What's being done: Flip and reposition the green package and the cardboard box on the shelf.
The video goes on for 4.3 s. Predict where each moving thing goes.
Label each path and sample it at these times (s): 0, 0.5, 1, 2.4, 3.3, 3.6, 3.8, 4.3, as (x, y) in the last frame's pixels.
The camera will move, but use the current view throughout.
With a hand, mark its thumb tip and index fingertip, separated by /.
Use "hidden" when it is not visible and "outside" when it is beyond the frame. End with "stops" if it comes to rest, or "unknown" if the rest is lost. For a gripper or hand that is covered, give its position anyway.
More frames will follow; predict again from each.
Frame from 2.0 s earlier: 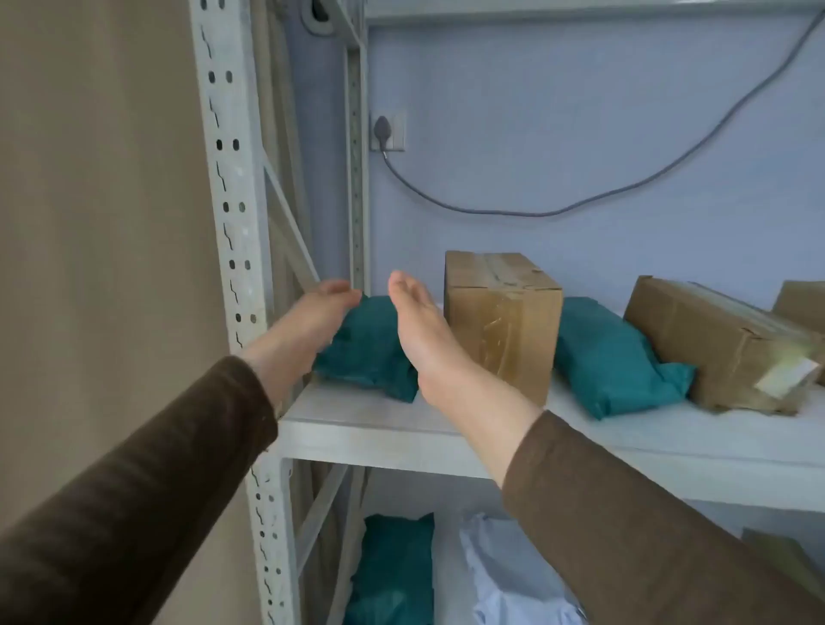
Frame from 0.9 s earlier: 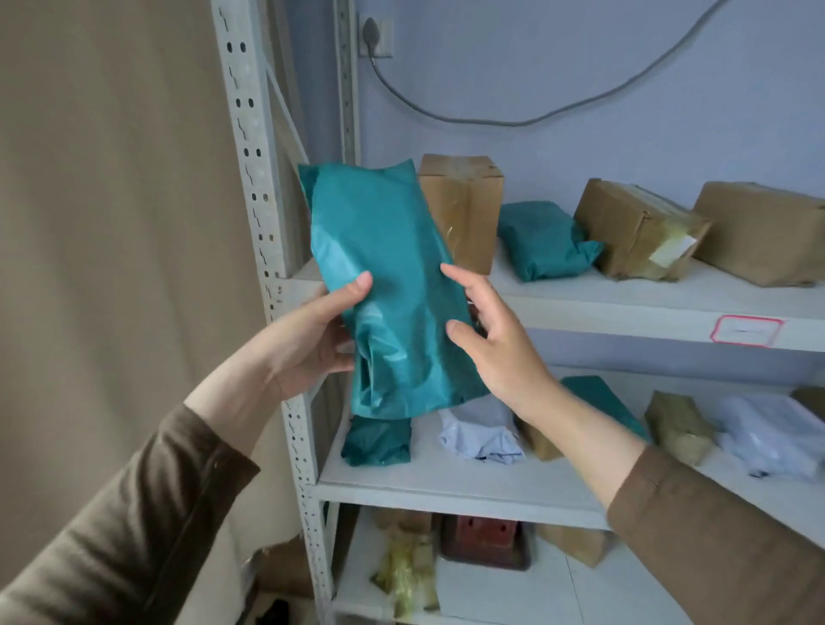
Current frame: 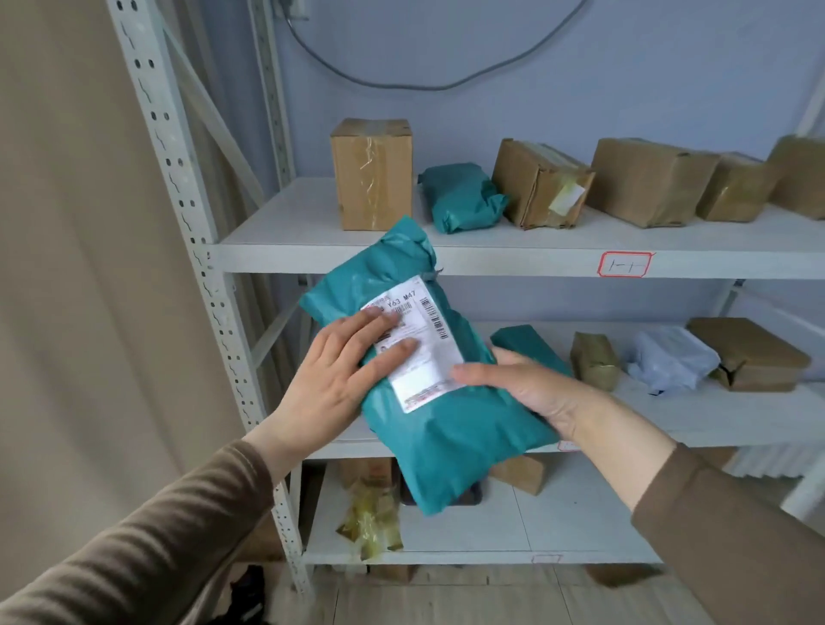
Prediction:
short green mailer package: (423, 363) (353, 266) (280, 160) (285, 197) stops
large cardboard box: (373, 173) (373, 173) (373, 173) (378, 155) (471, 288) (427, 291) (411, 305) (402, 284)
left hand: (383, 370)/(403, 329) (358, 329)/(322, 283) (273, 184)/(242, 172) (346, 135)/(357, 141) (425, 326)/(432, 282) (367, 310)/(412, 301) (381, 328)/(412, 317) (402, 362)/(394, 334)
right hand: (450, 383)/(432, 364) (372, 293)/(373, 279) (299, 204)/(299, 198) (404, 142)/(409, 145) (546, 333)/(513, 330) (494, 317)/(498, 289) (468, 343)/(486, 287) (481, 385)/(495, 332)

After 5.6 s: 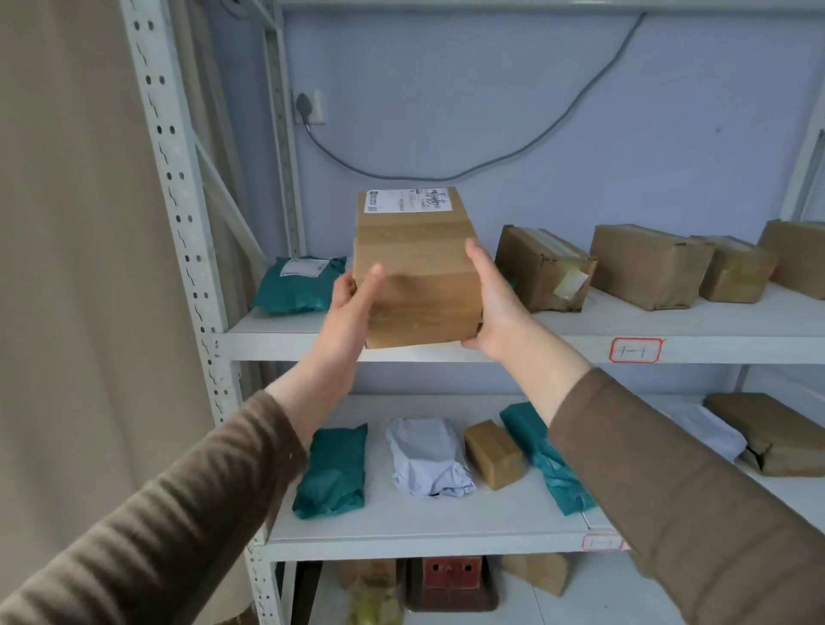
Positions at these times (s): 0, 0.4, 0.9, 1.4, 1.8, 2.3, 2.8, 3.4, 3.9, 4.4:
large cardboard box: (415, 267) (390, 273) (379, 270) stops
long green mailer package: (476, 277) (476, 277) (476, 277) (463, 282) (531, 322) (680, 371) (744, 546) (655, 393) (507, 252) (492, 291)
left hand: (385, 262)/(372, 266) (356, 242)/(348, 254) (413, 219)/(402, 196) (466, 271)/(452, 277) (496, 308)/(501, 320) (667, 412)/(620, 369) (629, 459)/(656, 434) (625, 452)/(567, 396) (499, 285)/(467, 265) (482, 278)/(463, 257)
right hand: (460, 233)/(452, 266) (422, 235)/(431, 267) (475, 242)/(477, 228) (484, 299)/(479, 293) (573, 360)/(563, 299) (715, 473)/(677, 429) (816, 426)/(711, 447) (665, 406)/(660, 364) (541, 290)/(549, 271) (541, 293)/(536, 279)

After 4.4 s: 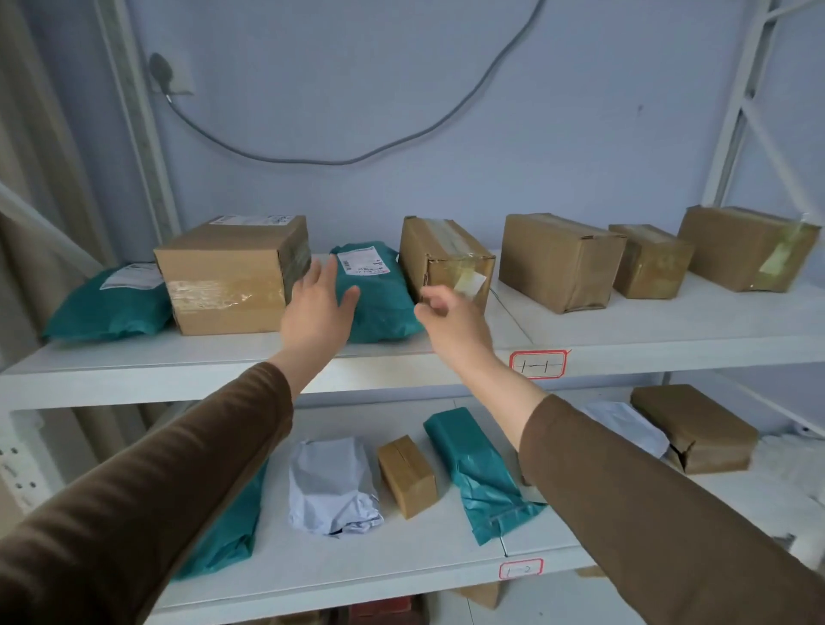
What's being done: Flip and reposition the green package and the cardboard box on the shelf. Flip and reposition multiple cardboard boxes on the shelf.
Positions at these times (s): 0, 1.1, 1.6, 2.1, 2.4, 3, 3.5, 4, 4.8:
worn cardboard box with white sticker: (446, 262) (613, 286) (768, 563) outside (666, 592) (719, 587) (671, 571) (691, 516) (516, 277)
left hand: (352, 284)/(333, 259) (582, 356)/(568, 310) outside/(693, 568) outside/(684, 618) outside outside outside/(647, 573) (717, 554)/(639, 503) (508, 262)/(511, 275)
right hand: (422, 302)/(420, 284) (667, 316)/(639, 320) outside outside/(795, 597) outside outside outside outside/(780, 537) (550, 258)/(527, 277)

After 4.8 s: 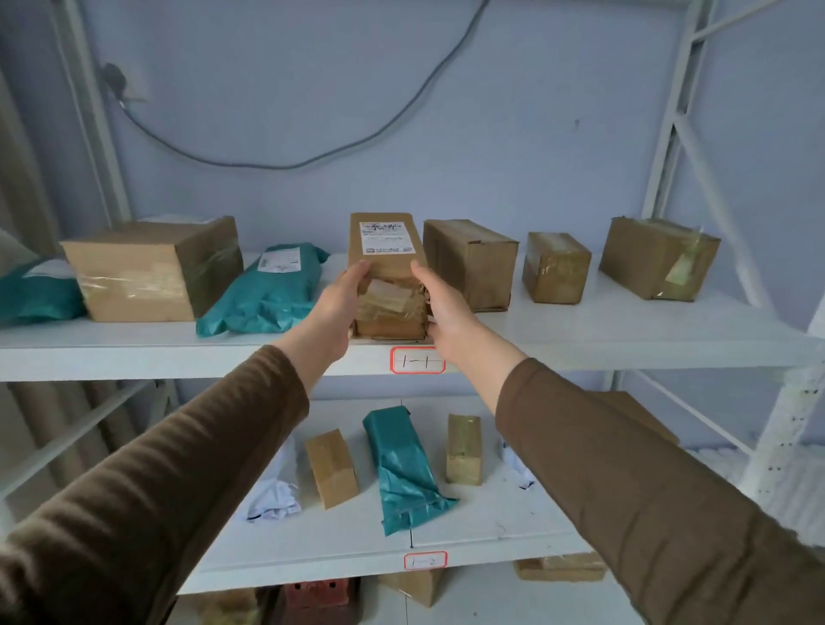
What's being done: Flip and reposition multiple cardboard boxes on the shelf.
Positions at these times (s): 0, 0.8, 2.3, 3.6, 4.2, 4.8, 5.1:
creased medium cardboard box: (470, 263) (470, 263) (587, 355) (637, 392) (670, 394) (641, 314) (530, 271)
left hand: (370, 261)/(381, 274) (435, 195)/(413, 179) (552, 377)/(527, 346) (643, 409)/(612, 384) (682, 414)/(631, 391) (705, 379)/(623, 336) (530, 272)/(519, 279)
right hand: (404, 258)/(396, 276) (507, 222)/(512, 206) (670, 383)/(610, 379) (741, 445)/(705, 387) (780, 430)/(737, 409) (715, 317)/(680, 337) (601, 249)/(561, 269)

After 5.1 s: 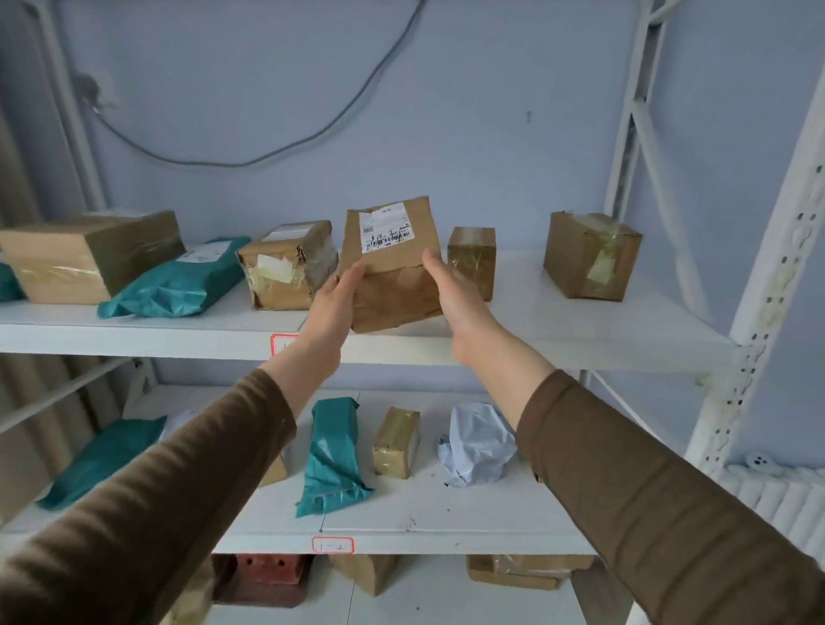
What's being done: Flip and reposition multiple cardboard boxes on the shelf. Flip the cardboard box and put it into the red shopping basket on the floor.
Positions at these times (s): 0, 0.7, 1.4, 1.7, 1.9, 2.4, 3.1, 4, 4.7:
small cardboard box with handwritten label: (472, 259) (472, 259) (474, 260) (504, 255) (548, 286) (655, 478) (654, 509) (603, 496) (755, 595)
left hand: (365, 262)/(371, 270) (372, 236)/(353, 232) (463, 243)/(463, 255) (475, 249)/(483, 256) (496, 302)/(511, 297) (648, 497)/(617, 442) (669, 559)/(629, 496) (582, 497)/(564, 463) outside/(695, 582)
right hand: (422, 240)/(416, 261) (424, 255)/(435, 249) (485, 242)/(480, 260) (526, 246)/(526, 262) (584, 299)/(568, 305) (732, 496)/(618, 484) (665, 600)/(716, 505) (657, 545)/(648, 482) outside

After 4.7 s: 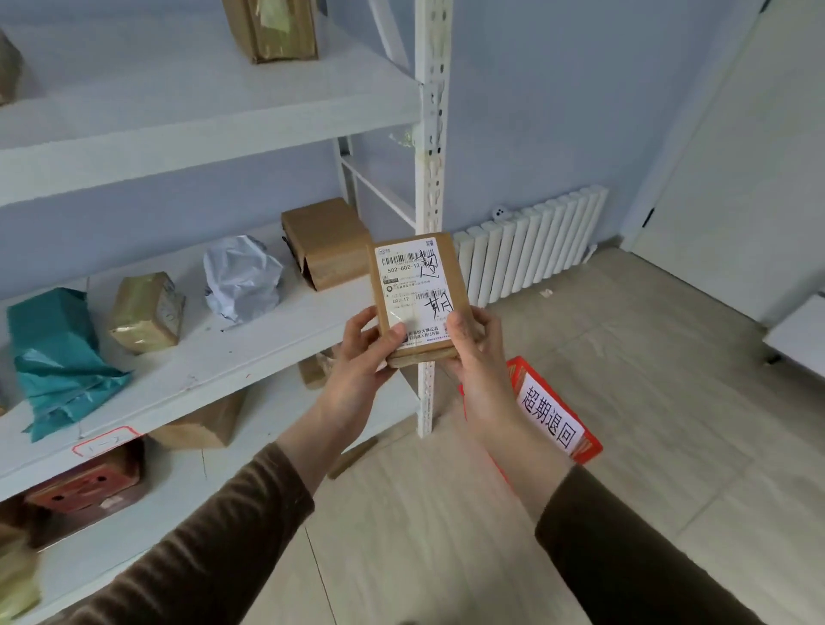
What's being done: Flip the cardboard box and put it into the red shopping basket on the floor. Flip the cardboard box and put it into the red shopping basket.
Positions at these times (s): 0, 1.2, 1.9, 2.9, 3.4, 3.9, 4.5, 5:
small cardboard box with handwritten label: (420, 298) (575, 357) (530, 390) (490, 417) (508, 400) (508, 400) hidden hidden
left hand: (407, 330)/(390, 310) (588, 380)/(550, 376) (537, 408)/(531, 413) (488, 435)/(492, 441) (505, 386)/(509, 390) (470, 271)/(473, 272) (302, 59)/(315, 67) outside
right hand: (445, 318)/(457, 311) (595, 367)/(593, 373) (548, 394)/(544, 401) (504, 427)/(500, 426) (523, 379)/(520, 382) (497, 246)/(489, 252) (377, 67)/(365, 67) outside

